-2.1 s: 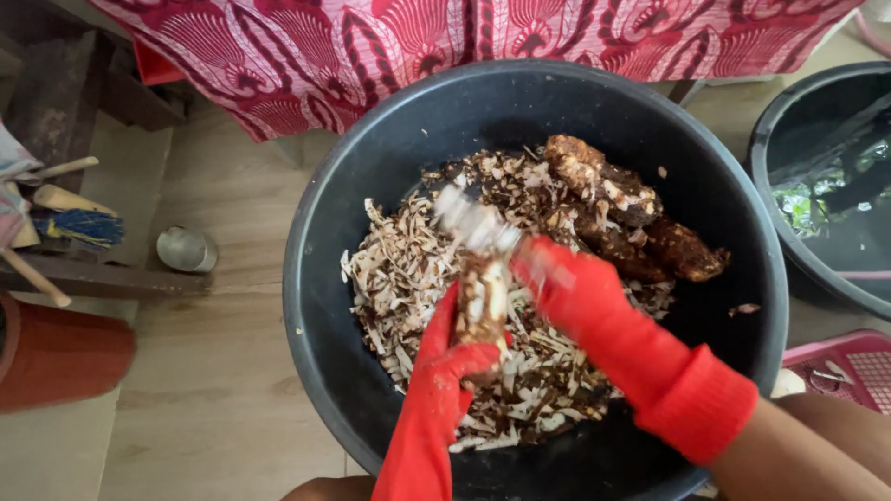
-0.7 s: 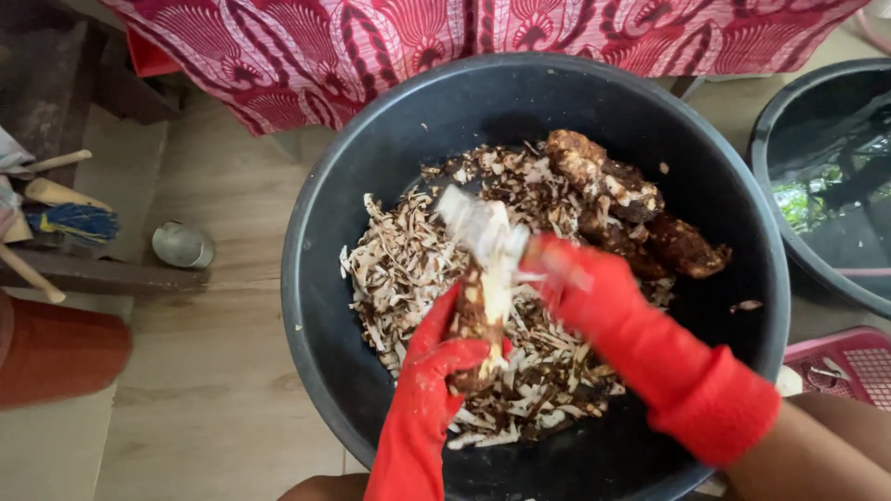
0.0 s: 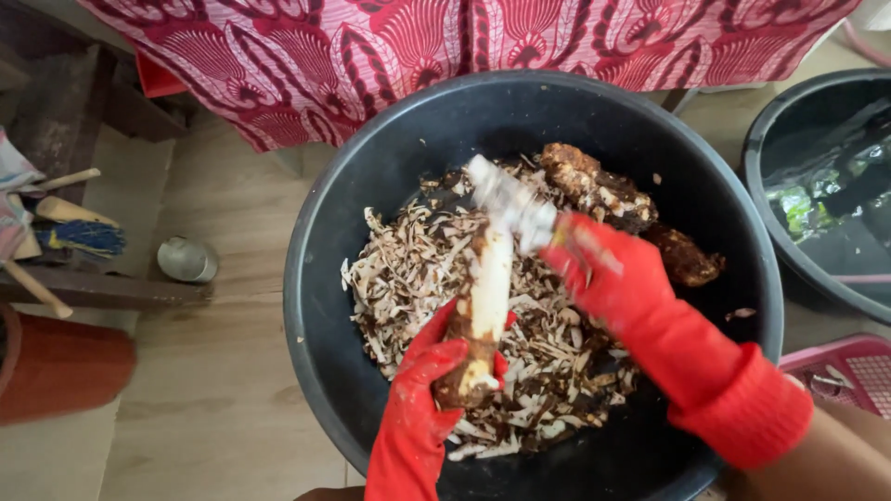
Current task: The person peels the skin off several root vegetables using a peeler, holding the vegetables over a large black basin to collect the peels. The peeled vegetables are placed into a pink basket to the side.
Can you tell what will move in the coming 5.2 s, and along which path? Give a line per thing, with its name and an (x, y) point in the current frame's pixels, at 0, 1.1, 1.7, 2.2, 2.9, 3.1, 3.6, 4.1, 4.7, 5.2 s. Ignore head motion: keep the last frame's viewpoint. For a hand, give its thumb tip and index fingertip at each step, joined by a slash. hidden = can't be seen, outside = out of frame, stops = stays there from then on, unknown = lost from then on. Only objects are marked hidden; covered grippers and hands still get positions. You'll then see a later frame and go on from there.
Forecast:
tapered cassava root: (482, 315) (474, 303) (449, 280) (461, 277) (474, 287) (493, 307) (473, 295) (468, 287) (488, 305) (474, 298)
metal peeler with yellow handle: (526, 213) (500, 249) (466, 327) (464, 307) (468, 319) (511, 214) (521, 221) (468, 334) (505, 233) (525, 202)
left hand: (465, 351)/(477, 301) (495, 367)/(453, 281) (481, 360)/(441, 275) (489, 369)/(450, 275) (506, 365)/(466, 293) (509, 385)/(480, 286) (490, 341)/(460, 279) (494, 363)/(463, 268) (515, 373)/(468, 279) (496, 362)/(460, 279)
right hand: (551, 260)/(562, 235) (520, 283)/(536, 266) (506, 350)/(503, 328) (506, 320)/(513, 311) (522, 335)/(515, 313) (540, 265)/(552, 237) (544, 261)/(559, 263) (525, 341)/(517, 315) (533, 275)/(538, 258) (561, 231)/(557, 238)

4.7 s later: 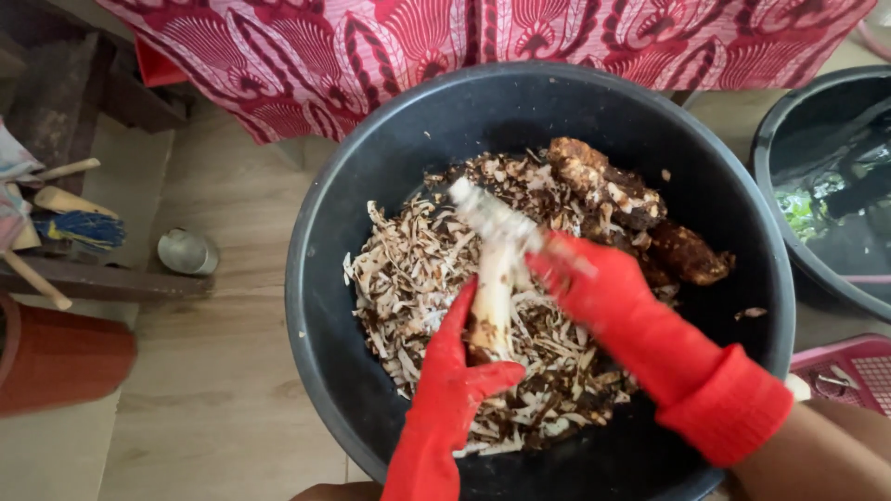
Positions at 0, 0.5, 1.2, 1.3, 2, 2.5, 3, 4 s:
tapered cassava root: (493, 299) (479, 292) (467, 287) (466, 287) (474, 303) (489, 311) (490, 301) (447, 305)
metal peeler with yellow handle: (510, 225) (531, 193) (480, 291) (474, 305) (519, 220) (544, 188) (501, 243) (527, 303)
left hand: (521, 369)/(473, 273) (501, 358)/(464, 273) (475, 327)/(452, 291) (479, 329)/(465, 299) (481, 347)/(463, 284) (490, 356)/(488, 290) (500, 351)/(479, 287) (447, 303)/(423, 265)
right hand: (538, 269)/(543, 251) (568, 223)/(563, 231) (522, 321)/(521, 294) (517, 335)/(515, 307) (543, 253)/(548, 276) (580, 229)/(586, 241) (539, 282)/(548, 261) (515, 313)/(522, 348)

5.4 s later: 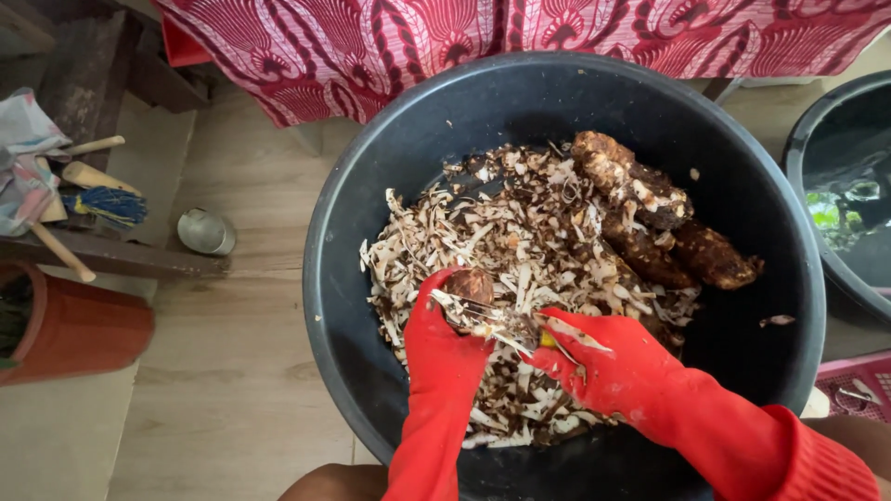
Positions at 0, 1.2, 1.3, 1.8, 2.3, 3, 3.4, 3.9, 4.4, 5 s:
tapered cassava root: (469, 292) (523, 365) (532, 368) (503, 349) (493, 371) (510, 382) (504, 369) (481, 336) (470, 345) (482, 361)
metal peeler with yellow handle: (501, 324) (531, 273) (546, 269) (516, 281) (493, 296) (527, 248) (531, 238) (520, 297) (532, 259) (490, 296)
left hand: (492, 327)/(465, 271) (536, 387)/(538, 325) (563, 386)/(561, 332) (500, 307)/(479, 264) (469, 305)/(519, 326) (472, 290)/(503, 268) (478, 289)/(488, 264) (492, 287)/(449, 274) (467, 277)/(442, 252) (494, 276)/(512, 270)
right hand: (537, 354)/(544, 336) (555, 305)/(571, 327) (565, 290)/(588, 281) (544, 307)/(544, 288) (534, 318)/(535, 300) (555, 276)/(566, 270) (553, 270)/(565, 271) (551, 330)/(547, 308) (561, 311)/(565, 279) (536, 289)/(539, 280)

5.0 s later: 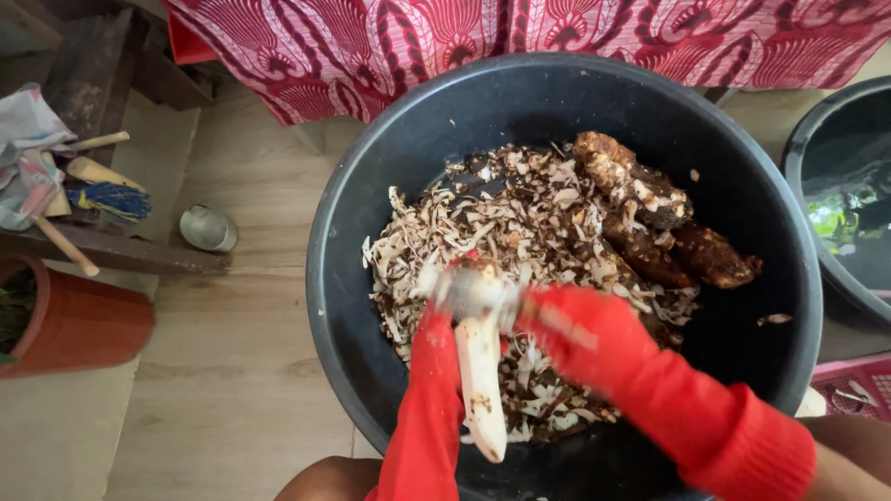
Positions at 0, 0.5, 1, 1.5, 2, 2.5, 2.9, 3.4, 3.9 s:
tapered cassava root: (479, 362) (493, 370) (495, 350) (502, 346) (496, 355) (508, 342) (486, 361) (497, 366) (486, 352)
metal peeler with yellow handle: (487, 295) (522, 239) (522, 240) (529, 263) (525, 251) (514, 246) (509, 253) (531, 246) (492, 288)
left hand: (492, 277)/(509, 272) (468, 286)/(494, 282) (503, 311)/(489, 269) (524, 334)/(512, 263) (507, 334)/(503, 272) (469, 286)/(476, 255) (466, 288)/(503, 296) (478, 291)/(487, 267) (464, 279)/(466, 256)
right hand: (532, 288)/(536, 280) (553, 282)/(558, 264) (554, 289)/(555, 267) (550, 288)/(556, 278) (546, 284)/(551, 302) (546, 292)/(557, 278) (542, 296)/(545, 277) (551, 285)/(563, 271) (532, 304)/(545, 314)

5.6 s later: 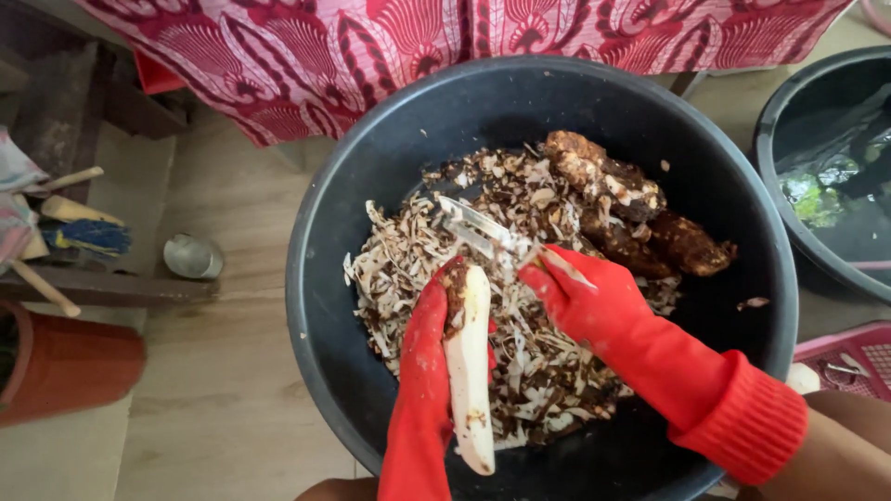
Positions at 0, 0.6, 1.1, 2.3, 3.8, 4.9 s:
tapered cassava root: (469, 365) (467, 354) (476, 358) (473, 356) (467, 344) (456, 352)
metal peeler with yellow handle: (494, 237) (478, 260) (496, 237) (486, 248) (461, 340) (503, 246)
left hand: (430, 283)/(461, 273) (427, 283)/(442, 269) (442, 290)/(456, 264) (455, 298)/(464, 279) (400, 318)/(456, 327) (421, 287)/(435, 260)
right hand: (522, 283)/(539, 299) (520, 299)/(533, 272) (534, 275)/(542, 265) (544, 295)/(534, 288) (526, 331)/(524, 334) (542, 289)/(541, 261)

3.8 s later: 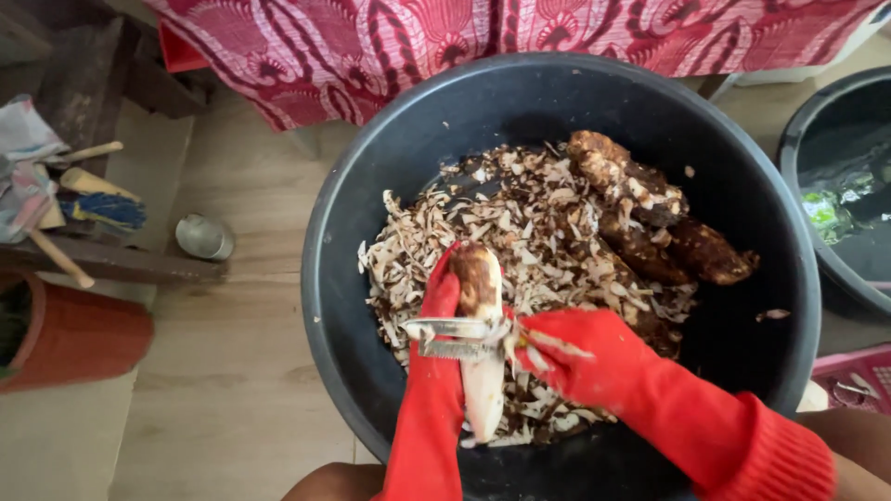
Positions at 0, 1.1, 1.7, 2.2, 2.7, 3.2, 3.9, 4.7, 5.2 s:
tapered cassava root: (480, 341) (471, 348) (494, 349) (500, 348) (489, 326) (494, 310) (525, 349) (510, 342) (505, 344)
metal peeler with yellow handle: (473, 337) (520, 246) (506, 273) (521, 233) (493, 299) (497, 289) (557, 219) (522, 247) (527, 255)
left hand: (414, 312)/(471, 323) (442, 281)/(454, 255) (472, 290)/(487, 267) (484, 291)/(498, 254) (418, 290)/(522, 333) (443, 288)/(453, 254) (518, 287)/(527, 251) (490, 282)/(498, 242) (475, 269)/(538, 289)
right hand: (540, 332)/(537, 335) (557, 291)/(556, 263) (565, 306)/(544, 278) (562, 271)/(557, 254) (531, 326)/(525, 292) (550, 299)/(543, 269) (588, 256)/(590, 237) (561, 302)/(568, 292) (564, 293)/(561, 265)

